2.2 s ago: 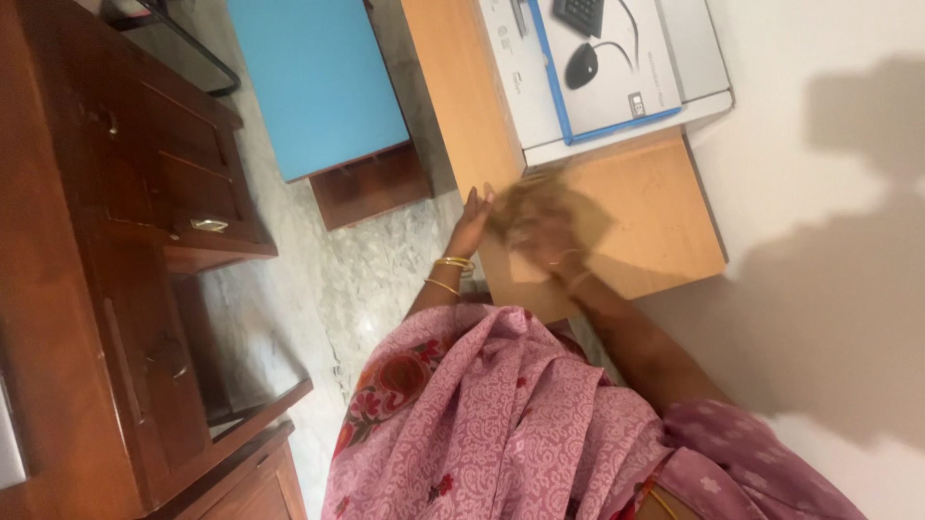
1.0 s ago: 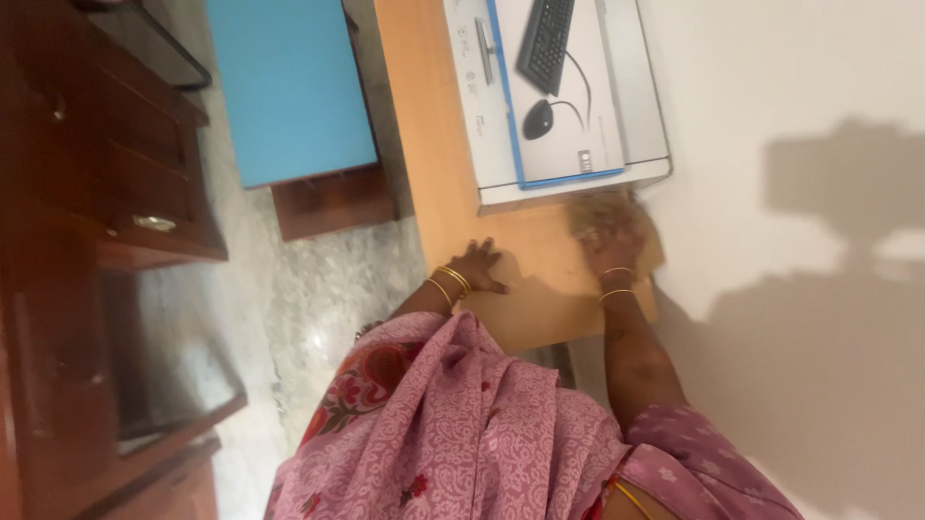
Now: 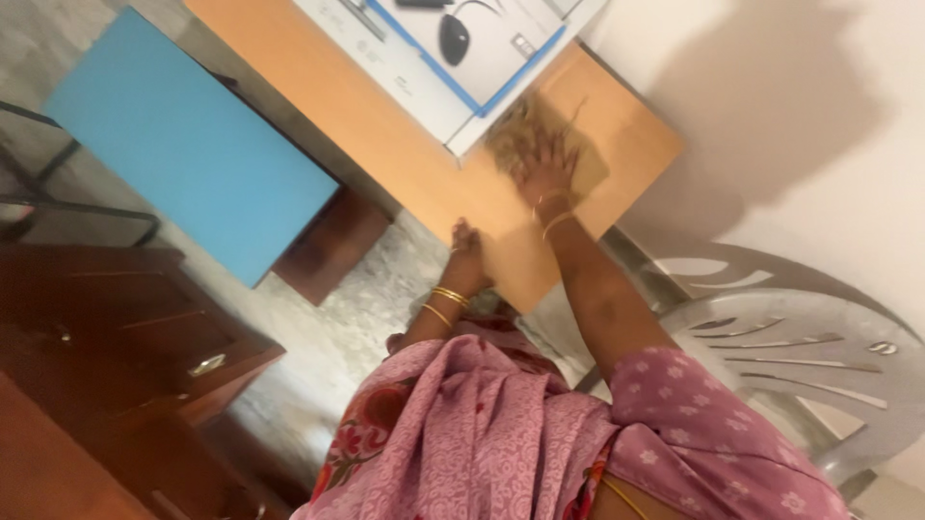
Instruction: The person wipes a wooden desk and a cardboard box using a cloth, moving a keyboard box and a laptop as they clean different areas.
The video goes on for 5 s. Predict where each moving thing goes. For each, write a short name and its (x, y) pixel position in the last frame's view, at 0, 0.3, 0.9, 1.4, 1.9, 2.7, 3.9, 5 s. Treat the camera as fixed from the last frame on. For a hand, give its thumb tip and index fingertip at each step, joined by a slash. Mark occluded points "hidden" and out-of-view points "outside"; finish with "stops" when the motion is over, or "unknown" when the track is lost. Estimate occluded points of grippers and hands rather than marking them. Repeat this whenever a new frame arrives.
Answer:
tan cleaning cloth: (543, 147) (634, 107) (537, 218) (447, 202) (359, 129) (311, 84) outside (297, 62)
left hand: (491, 280)/(471, 231) (490, 284)/(473, 230) (499, 253)/(485, 224) (412, 238)/(393, 204) (386, 186)/(354, 153) (374, 114)/(340, 86) (277, 16)/outside (372, 101)/(333, 52)
right hand: (514, 169)/(521, 137) (597, 122)/(615, 94) (508, 246)/(515, 215) (426, 237)/(418, 205) (353, 175)/(343, 146) (337, 23)/outside (326, 32)/outside (332, 33)/outside

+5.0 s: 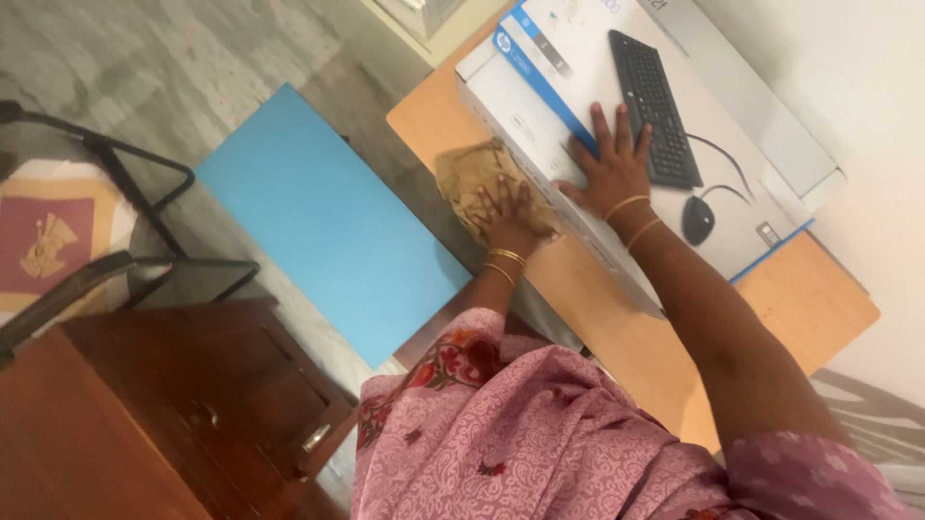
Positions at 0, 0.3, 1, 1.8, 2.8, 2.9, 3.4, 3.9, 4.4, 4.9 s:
tan cleaning cloth: (487, 188) (534, 239) (631, 345) (704, 350) (779, 245) (786, 251) (833, 294) (693, 369) (604, 361) (639, 257)
left hand: (560, 235)/(523, 180) (606, 287)/(566, 232) (695, 413)/(663, 367) (641, 410)/(649, 373) (625, 378)/(613, 316) (627, 380)/(616, 316) (627, 374)/(614, 317) (615, 406)/(606, 361) (538, 444)/(509, 408) (568, 426)/(544, 387)
right hand: (555, 185)/(573, 142) (567, 199)/(574, 155) (649, 371)/(643, 345) (677, 368)/(697, 335) (746, 274)/(777, 223) (759, 276)/(797, 225) (803, 309)/(856, 288) (654, 398)/(686, 362) (625, 380)/(621, 352) (631, 290)/(632, 266)

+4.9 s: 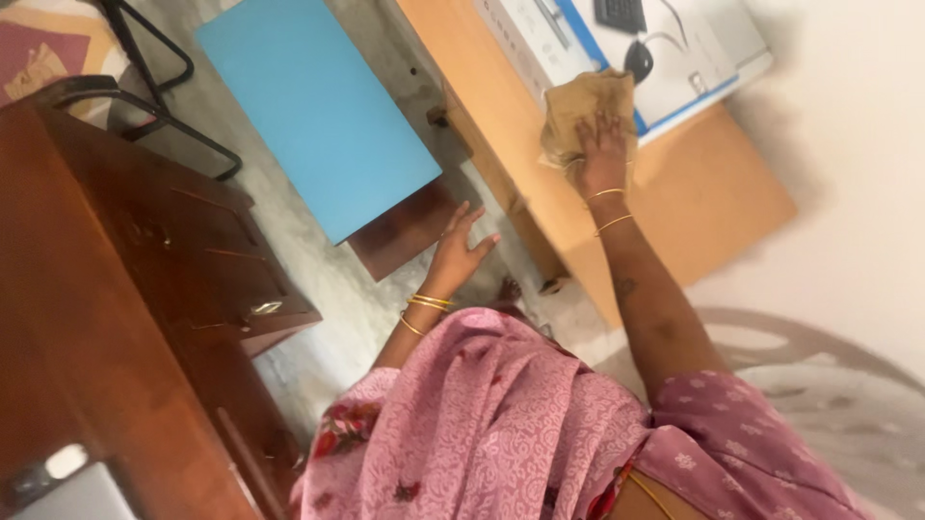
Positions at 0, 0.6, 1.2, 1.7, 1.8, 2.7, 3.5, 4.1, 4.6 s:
tan cleaning cloth: (587, 116) outside outside outside outside outside (576, 68) (712, 111) (709, 58)
left hand: (497, 239)/(481, 208) (605, 59)/(575, 7) outside outside outside outside (610, 78)/(584, 59) (713, 81)/(703, 71) (631, 83)/(602, 35)
right hand: (578, 153)/(579, 122) (602, 7)/outside (635, 7)/outside (617, 2)/outside (617, 3)/outside (617, 0)/outside outside outside (657, 65)/(706, 26)

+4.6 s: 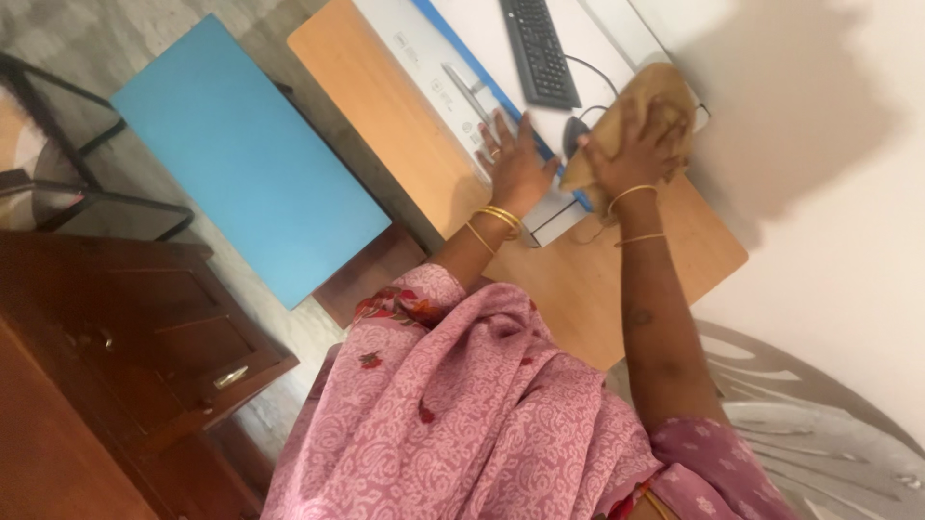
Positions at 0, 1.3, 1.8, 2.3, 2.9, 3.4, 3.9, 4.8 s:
tan cleaning cloth: (636, 133) (553, 201) (566, 276) (650, 209) (681, 187) (711, 226) (645, 278) (466, 225)
left hand: (558, 164)/(523, 113) (516, 239)/(514, 204) (536, 264)/(512, 240) (548, 241)/(487, 219) (546, 229)/(518, 198) (541, 227)/(515, 193) (529, 262)/(523, 216) (454, 250)/(437, 209)
right hand: (583, 142)/(631, 96) (533, 242)/(520, 207) (535, 306)/(534, 273) (621, 236)/(610, 208) (663, 192)/(690, 164) (682, 227)/(717, 200) (597, 296)/(627, 264) (444, 263)/(458, 235)

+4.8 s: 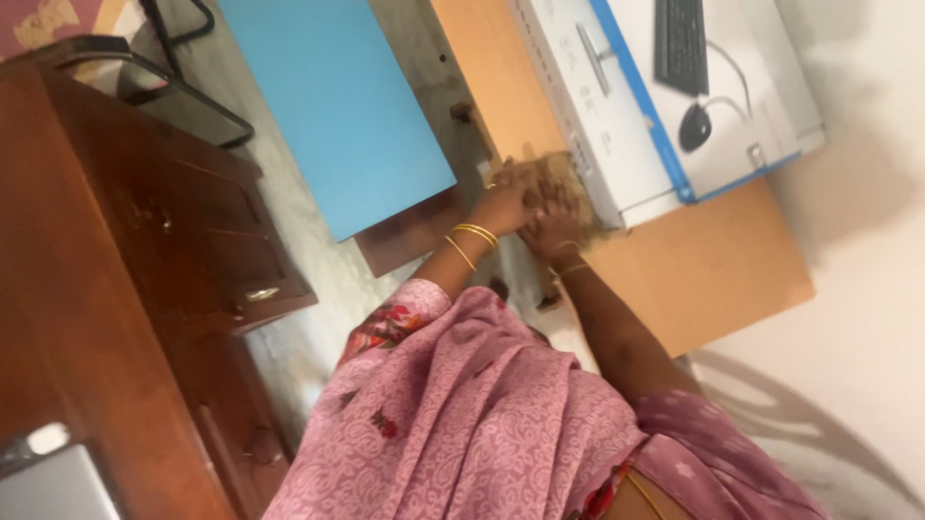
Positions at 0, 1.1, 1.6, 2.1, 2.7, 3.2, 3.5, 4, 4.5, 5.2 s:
tan cleaning cloth: (546, 195) (488, 68) outside outside outside (453, 39) (503, 135) (551, 275) (474, 251) (341, 201)
left hand: (535, 214)/(527, 170) (507, 76)/(486, 47) outside outside outside (458, 32)/(450, 23) (511, 132)/(503, 126) (570, 270)/(569, 260) (471, 274)/(455, 242) outside
right hand: (514, 228)/(535, 204) outside outside outside outside outside outside (572, 176)/(586, 136) (484, 256)/(473, 249) (352, 193)/(343, 187)

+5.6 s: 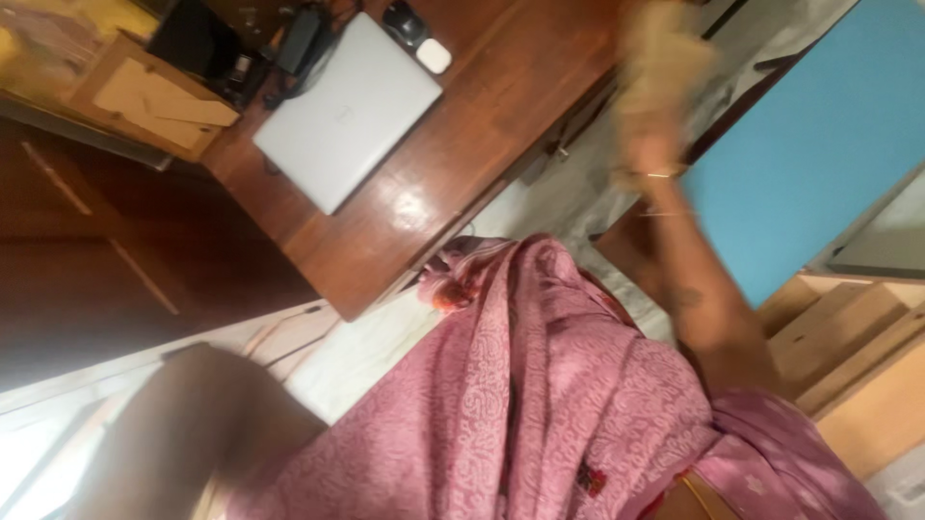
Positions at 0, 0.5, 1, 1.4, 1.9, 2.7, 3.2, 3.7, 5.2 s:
tan cleaning cloth: (661, 79) (505, 87) (530, 21) outside outside outside outside outside outside
left hand: (396, 193)/(379, 154) (540, 166)/(524, 124) (495, 96)/(467, 26) (505, 43)/outside (533, 8)/outside (544, 2)/outside outside (503, 31)/outside (436, 125)/(390, 93)
right hand: (652, 110)/(678, 82) (502, 137)/(505, 91) (519, 78)/(523, 26) outside outside outside outside outside outside

